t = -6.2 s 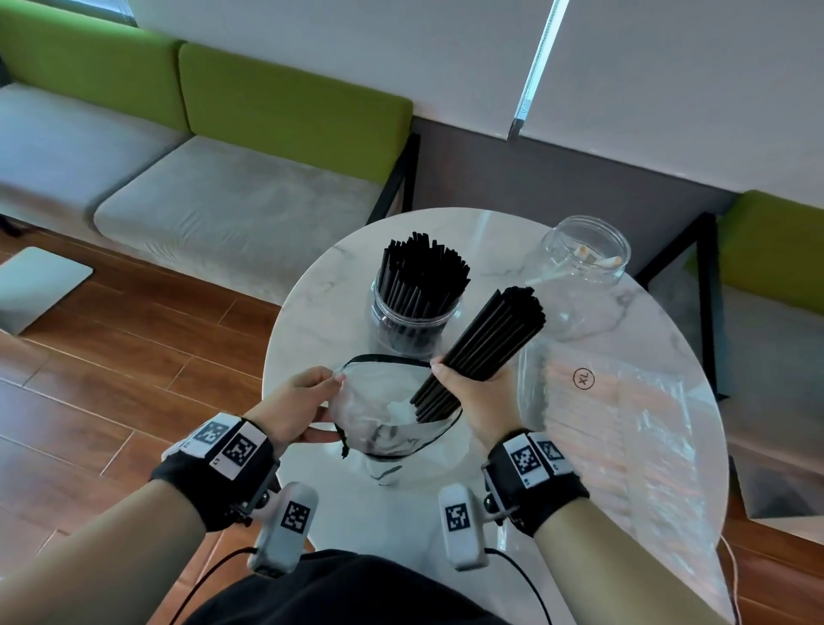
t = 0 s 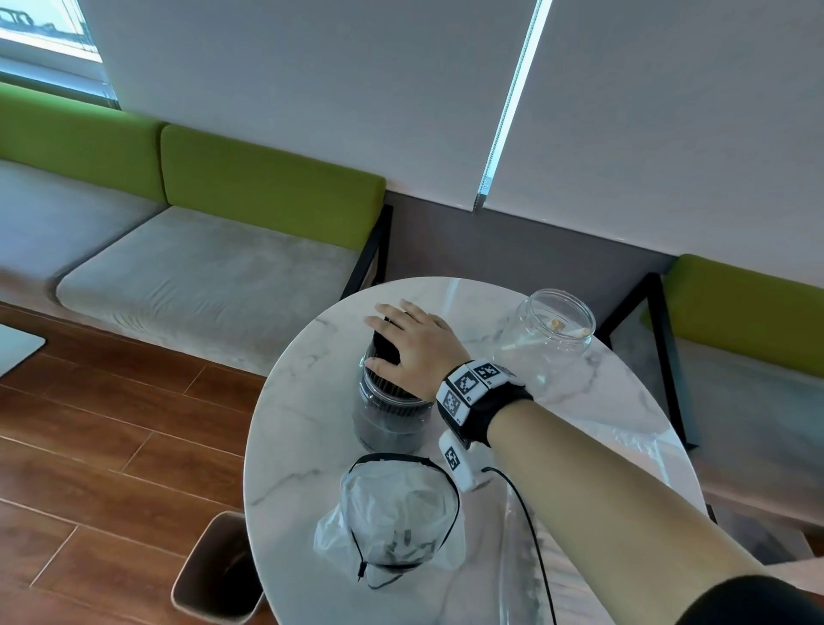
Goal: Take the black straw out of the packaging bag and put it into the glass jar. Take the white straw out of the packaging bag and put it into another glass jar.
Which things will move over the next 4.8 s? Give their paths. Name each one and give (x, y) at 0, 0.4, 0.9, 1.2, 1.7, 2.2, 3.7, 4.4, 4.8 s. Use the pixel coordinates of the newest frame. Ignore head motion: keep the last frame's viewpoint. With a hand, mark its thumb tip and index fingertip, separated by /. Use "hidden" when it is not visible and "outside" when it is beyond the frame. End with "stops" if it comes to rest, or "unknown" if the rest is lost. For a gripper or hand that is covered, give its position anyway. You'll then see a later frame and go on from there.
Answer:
clear glass jar: (547, 340) (547, 340) hidden hidden hidden (532, 418) stops

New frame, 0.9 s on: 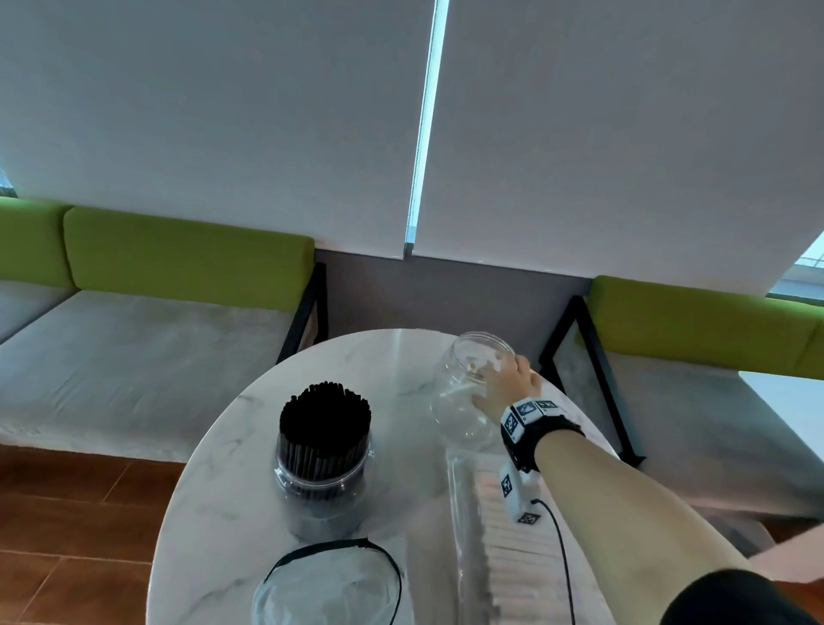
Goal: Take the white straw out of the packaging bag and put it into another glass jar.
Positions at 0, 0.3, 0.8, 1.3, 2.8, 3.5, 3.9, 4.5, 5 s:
large clear plastic bag: (515, 541) (515, 541) (515, 541) (515, 541) (515, 541) hidden hidden hidden (671, 567)
bundle of white straws: (521, 548) (521, 548) (521, 548) (521, 548) (521, 548) hidden hidden hidden (609, 561)

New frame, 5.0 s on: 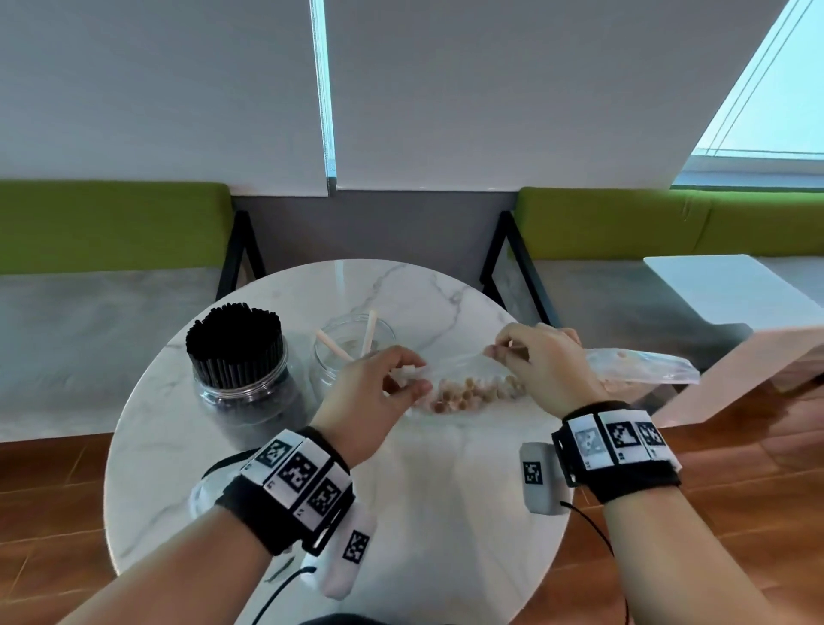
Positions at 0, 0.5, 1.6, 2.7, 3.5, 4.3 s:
large clear plastic bag: (528, 384) (487, 401) (459, 407) (492, 375) (494, 318) (495, 363)
bundle of white straws: (483, 392) (462, 414) (460, 416) (485, 393) (503, 338) (488, 405)
left hand: (430, 385)/(427, 366) (393, 361)/(395, 363) (350, 350)/(355, 365) (465, 369)/(447, 343) (443, 348)/(428, 343) (400, 356)/(413, 350)
right hand: (492, 345)/(497, 354) (483, 330)/(488, 332) (544, 311)/(530, 313) (568, 250)/(551, 242) (590, 315)/(578, 313) (589, 315)/(571, 329)

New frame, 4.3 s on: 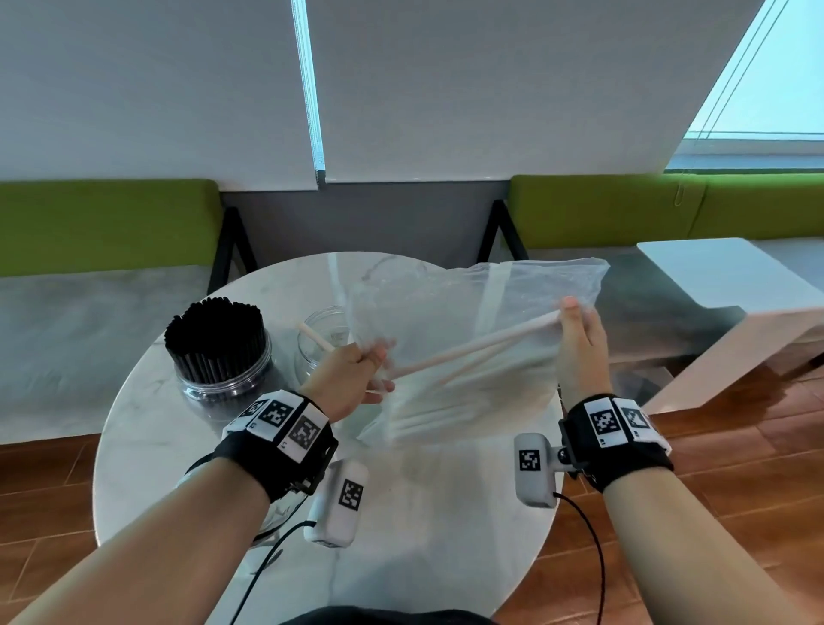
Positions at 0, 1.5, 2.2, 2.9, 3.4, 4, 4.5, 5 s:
large clear plastic bag: (476, 350) (446, 367) (467, 378) (334, 310) (277, 437) (271, 417) (293, 434) (281, 448)
bundle of white straws: (470, 393) (447, 426) (462, 408) (289, 342) (246, 460) (219, 443) (247, 465) (252, 463)
left hand: (381, 346)/(395, 340) (380, 368)/(384, 365) (382, 387)/(360, 357) (291, 375)/(268, 326) (233, 501)/(220, 489) (197, 430)/(113, 356) (265, 438)/(266, 382) (267, 438)/(262, 379)
right hand: (570, 299)/(553, 314) (474, 333)/(535, 244) (500, 374)/(507, 373) (369, 349)/(359, 375) (317, 459)/(323, 458) (326, 435)/(336, 433) (355, 431)/(395, 361) (301, 392)/(316, 394)

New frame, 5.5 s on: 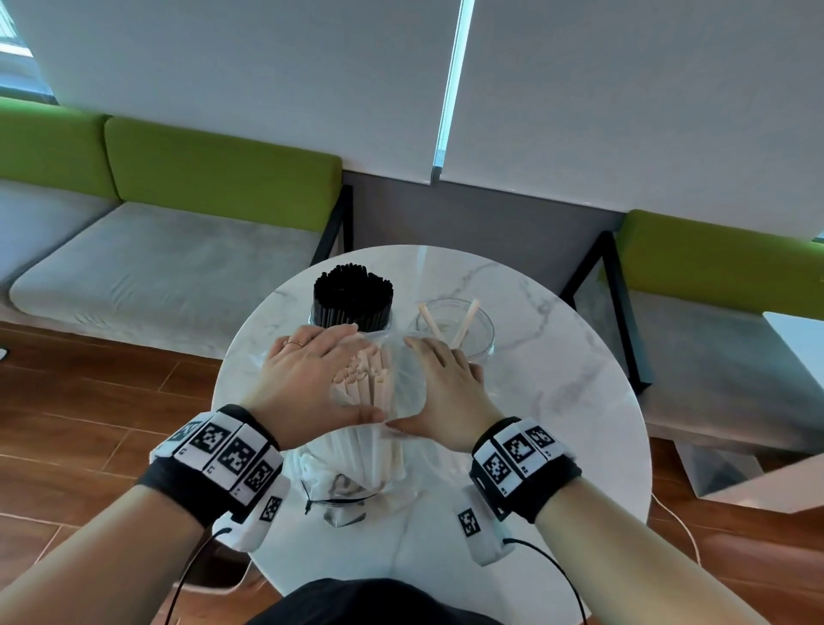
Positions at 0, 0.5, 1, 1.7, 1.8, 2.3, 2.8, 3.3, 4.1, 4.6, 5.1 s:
large clear plastic bag: (380, 432) (371, 445) (373, 446) (377, 451) (376, 451) (372, 445) (374, 450) (372, 447) (371, 451) (383, 458) (382, 463)
bundle of white straws: (363, 410) (368, 411) (379, 414) (367, 416) (369, 417) (374, 410) (373, 405) (375, 406) (372, 403) (382, 403) (383, 417)
left hand: (387, 415)/(374, 332) (386, 430)/(371, 350) (374, 354)/(383, 342) (339, 348)/(335, 362) (335, 348)/(330, 363) (312, 362)/(305, 333) (337, 392)/(318, 338) (317, 354)/(311, 371) (320, 345)/(312, 336) (378, 405)/(370, 330) (418, 402)/(412, 388)
right hand: (378, 428)/(407, 336) (366, 438)/(386, 346) (372, 435)/(393, 364) (384, 433)/(396, 387) (385, 430)/(399, 386) (390, 423)/(402, 387) (384, 421)/(402, 389) (389, 421)/(403, 384) (388, 420)/(401, 385) (396, 442)/(409, 386) (403, 447)/(422, 404)

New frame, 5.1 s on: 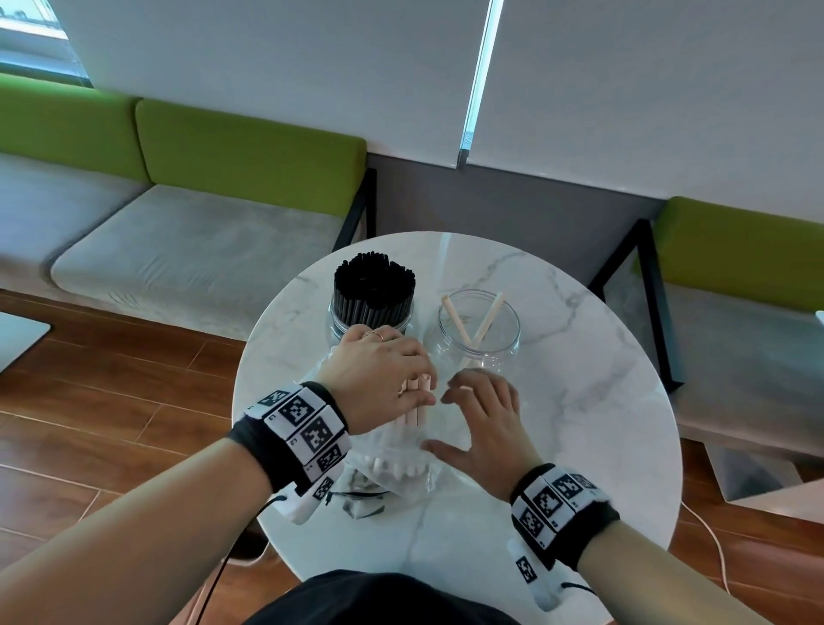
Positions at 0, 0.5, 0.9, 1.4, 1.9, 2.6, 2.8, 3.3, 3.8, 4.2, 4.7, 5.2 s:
large clear plastic bag: (399, 459) (400, 474) (399, 473) (408, 480) (422, 475) (409, 477) (412, 478) (382, 470) (380, 467) (400, 475) (417, 479) (416, 477)
bundle of white straws: (402, 412) (402, 422) (401, 424) (403, 428) (402, 422) (398, 423) (404, 414) (374, 403) (383, 395) (396, 410) (402, 418) (404, 420)
left hand: (438, 399)/(432, 383) (438, 396)/(434, 381) (434, 395)/(431, 381) (435, 404)/(432, 391) (436, 401)/(431, 385) (423, 392)/(423, 379) (435, 398)/(436, 378) (330, 377)/(341, 380) (306, 416)/(329, 397) (436, 424)/(429, 341) (431, 391)/(424, 381) (430, 398)/(426, 382)
right hand: (421, 443)/(442, 400) (434, 481)/(447, 484) (432, 494)/(434, 434) (424, 484)/(431, 429) (443, 417)/(448, 401) (434, 464)/(437, 418) (397, 443)/(427, 355) (361, 426)/(383, 332) (373, 409)/(392, 337) (376, 426)/(402, 343) (442, 487)/(440, 472) (411, 434)/(418, 377)

